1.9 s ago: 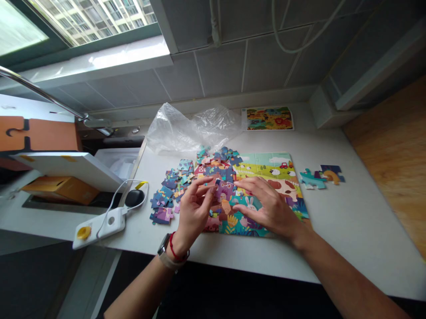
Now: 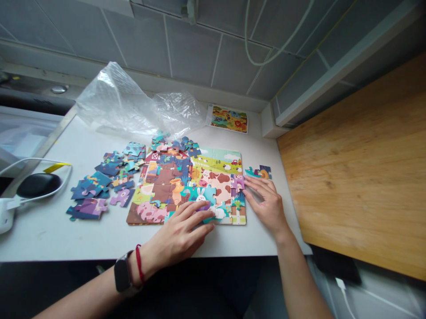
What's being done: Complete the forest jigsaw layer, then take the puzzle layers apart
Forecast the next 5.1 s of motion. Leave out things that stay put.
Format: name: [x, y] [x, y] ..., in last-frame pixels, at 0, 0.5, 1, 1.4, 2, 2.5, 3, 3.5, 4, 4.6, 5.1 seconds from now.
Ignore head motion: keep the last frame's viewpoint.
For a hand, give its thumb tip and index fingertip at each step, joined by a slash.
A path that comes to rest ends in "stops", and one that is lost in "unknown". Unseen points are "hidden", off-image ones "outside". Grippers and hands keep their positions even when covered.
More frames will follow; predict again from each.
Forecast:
light purple jigsaw piece: [237, 183] [238, 182] [221, 172] [219, 173] [219, 173] [219, 173] hidden hidden hidden hidden hidden
navy jigsaw piece with orange and teal pattern: hidden hidden hidden hidden hidden [115, 180] [184, 183] [196, 180] [197, 179] [196, 174] [195, 173]
left hand: [202, 229]/[213, 228] [203, 228]/[212, 227] [205, 233]/[212, 230] [115, 192]/[113, 169] [118, 192]/[118, 181] [111, 190]/[115, 179] [174, 181]/[181, 176] [178, 158]/[188, 155] [169, 155]/[179, 154] [169, 163]/[182, 167] [170, 165]/[181, 171]
right hand: [245, 190]/[241, 182] [240, 186]/[238, 177] [226, 177]/[221, 175] [246, 180]/[244, 176] [238, 181]/[235, 177] [237, 183]/[233, 179] [202, 190]/[194, 174] [199, 181]/[199, 181] [202, 178]/[202, 179] [197, 183]/[189, 178] [199, 182]/[188, 179]

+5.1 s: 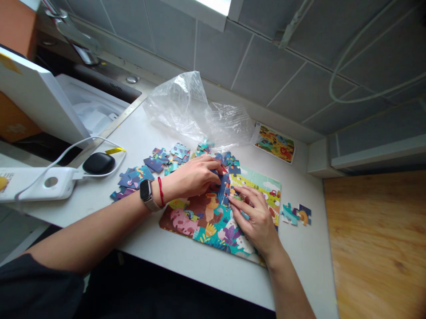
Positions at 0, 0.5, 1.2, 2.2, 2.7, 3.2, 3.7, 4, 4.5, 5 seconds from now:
blue jigsaw piece with small colorful marks: [234, 167] [234, 167] [234, 167] [234, 167] [234, 167] [234, 167] [234, 167] [233, 161] [256, 177] [244, 198]
left hand: [210, 177]/[219, 187] [211, 179]/[217, 189] [211, 179]/[218, 188] [212, 177]/[219, 185] [215, 187]/[228, 184] [224, 180]/[232, 171] [210, 169]/[231, 151] [208, 172]/[231, 151] [208, 174]/[231, 163] [226, 194]/[237, 187]
right hand: [235, 205]/[226, 198] [234, 204]/[228, 199] [235, 205]/[227, 199] [234, 190]/[227, 184] [234, 192]/[226, 184] [232, 194]/[226, 182] [238, 172]/[236, 160] [232, 166]/[236, 153] [256, 180]/[255, 172] [262, 204]/[259, 192]

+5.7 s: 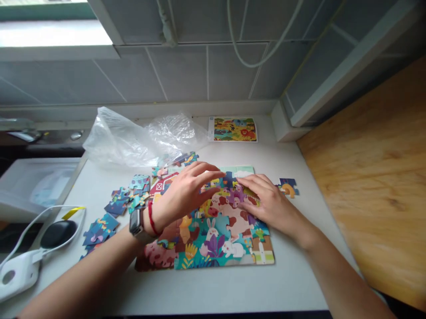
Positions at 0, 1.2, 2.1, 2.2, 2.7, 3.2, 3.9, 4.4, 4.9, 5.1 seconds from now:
light purple jigsaw piece: [247, 195] [238, 194] stops
blue jigsaw piece with small colorful marks: [227, 181] [236, 176] [235, 176] [235, 176] [236, 177] [237, 177] [237, 178] [236, 179] [234, 181] [232, 182]
left hand: [220, 188]/[225, 177] [230, 186]/[232, 179] [227, 186]/[230, 184] [226, 185]/[230, 184] [225, 185]/[230, 186] [227, 187]/[230, 186] [228, 187]/[231, 185] [226, 186]/[231, 185] [227, 186]/[233, 177] [227, 186]/[231, 180]
right hand: [239, 199]/[231, 179] [236, 200]/[236, 179] [243, 196]/[235, 186] [242, 196]/[238, 184] [242, 199]/[241, 188] [243, 196]/[240, 186] [243, 197]/[239, 187] [245, 197]/[239, 188] [244, 197]/[237, 188] [244, 198]/[238, 196]

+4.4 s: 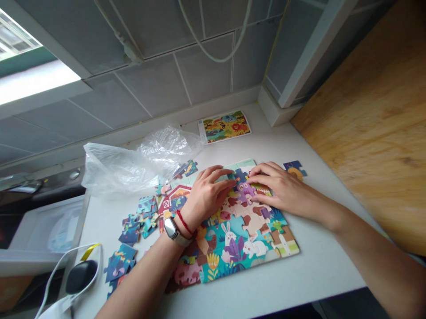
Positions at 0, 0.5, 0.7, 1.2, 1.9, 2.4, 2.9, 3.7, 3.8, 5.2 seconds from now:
blue jigsaw piece with small colorful marks: [240, 176] [238, 179] [236, 181] [227, 189] [224, 196] [226, 195] [232, 191] [224, 189] stops
left hand: [231, 186]/[236, 184] [233, 187]/[235, 176] [232, 187]/[234, 180] [229, 203]/[229, 193] [230, 212]/[232, 206] [229, 211]/[234, 204] [226, 209]/[231, 200] [188, 188]/[195, 179] [189, 189]/[196, 180] [194, 190]/[203, 182]
right hand: [253, 192]/[245, 185] [252, 193]/[243, 186] [253, 194]/[246, 194] [253, 192]/[249, 193] [250, 194]/[241, 196] [248, 195]/[241, 197] [253, 191]/[247, 193] [243, 198]/[234, 188] [241, 200]/[231, 187] [233, 197]/[220, 196]

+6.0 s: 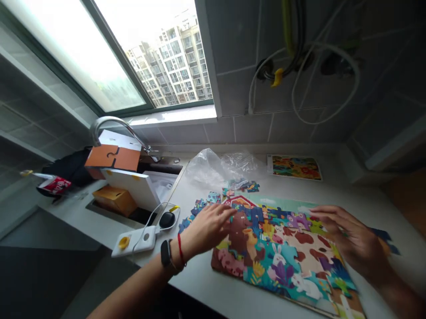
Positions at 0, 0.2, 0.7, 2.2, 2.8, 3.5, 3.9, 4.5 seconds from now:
dark navy jigsaw piece: hidden hidden [200, 207] [300, 216] [234, 204] [237, 209] [221, 208] [223, 214]
dark blue jigsaw piece: hidden hidden hidden hidden [217, 208] [215, 206] [210, 201] [212, 204]
left hand: [231, 230]/[237, 212] [202, 217]/[208, 192] [212, 212]/[206, 201] [225, 196]/[231, 197] [226, 206]/[231, 208] [223, 204]/[228, 205] [219, 202]/[223, 201] [220, 206]/[224, 206]
right hand: [321, 218]/[309, 217] [315, 222]/[303, 222] [326, 221]/[318, 228] [302, 214]/[315, 211] [239, 205]/[245, 202] [249, 223]/[250, 222] [249, 228]/[244, 214] [240, 256]/[232, 217]

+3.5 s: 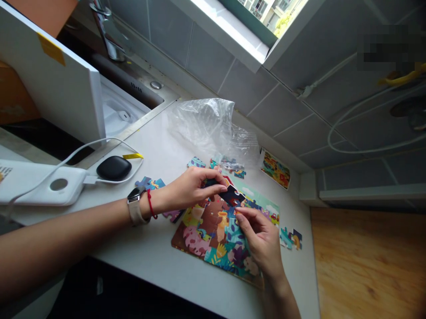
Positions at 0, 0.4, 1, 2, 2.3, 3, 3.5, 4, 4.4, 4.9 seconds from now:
dark navy jigsaw piece: [232, 196] [215, 188] [209, 193] [209, 197] [206, 194] [207, 197] [206, 195] [219, 197] [213, 195] [213, 195]
dark blue jigsaw piece: [210, 183] [203, 173] [199, 176] [201, 177] [201, 176] [200, 182] [205, 173] [216, 184] [225, 188] [235, 192]
left hand: [226, 188]/[229, 190] [215, 180]/[220, 181] [210, 183]/[214, 185] [209, 186]/[213, 186] [208, 185]/[216, 180] [206, 190]/[211, 188] [209, 178]/[223, 173] [222, 194]/[228, 167] [222, 176]/[223, 168] [212, 165]/[213, 161]
right hand: [238, 215]/[235, 211] [233, 217]/[232, 201] [204, 234]/[214, 198] [213, 214]/[214, 190] [209, 200]/[207, 183] [208, 203]/[210, 188] [207, 200]/[210, 186] [219, 205]/[228, 182] [219, 205]/[218, 191] [231, 196]/[240, 190]

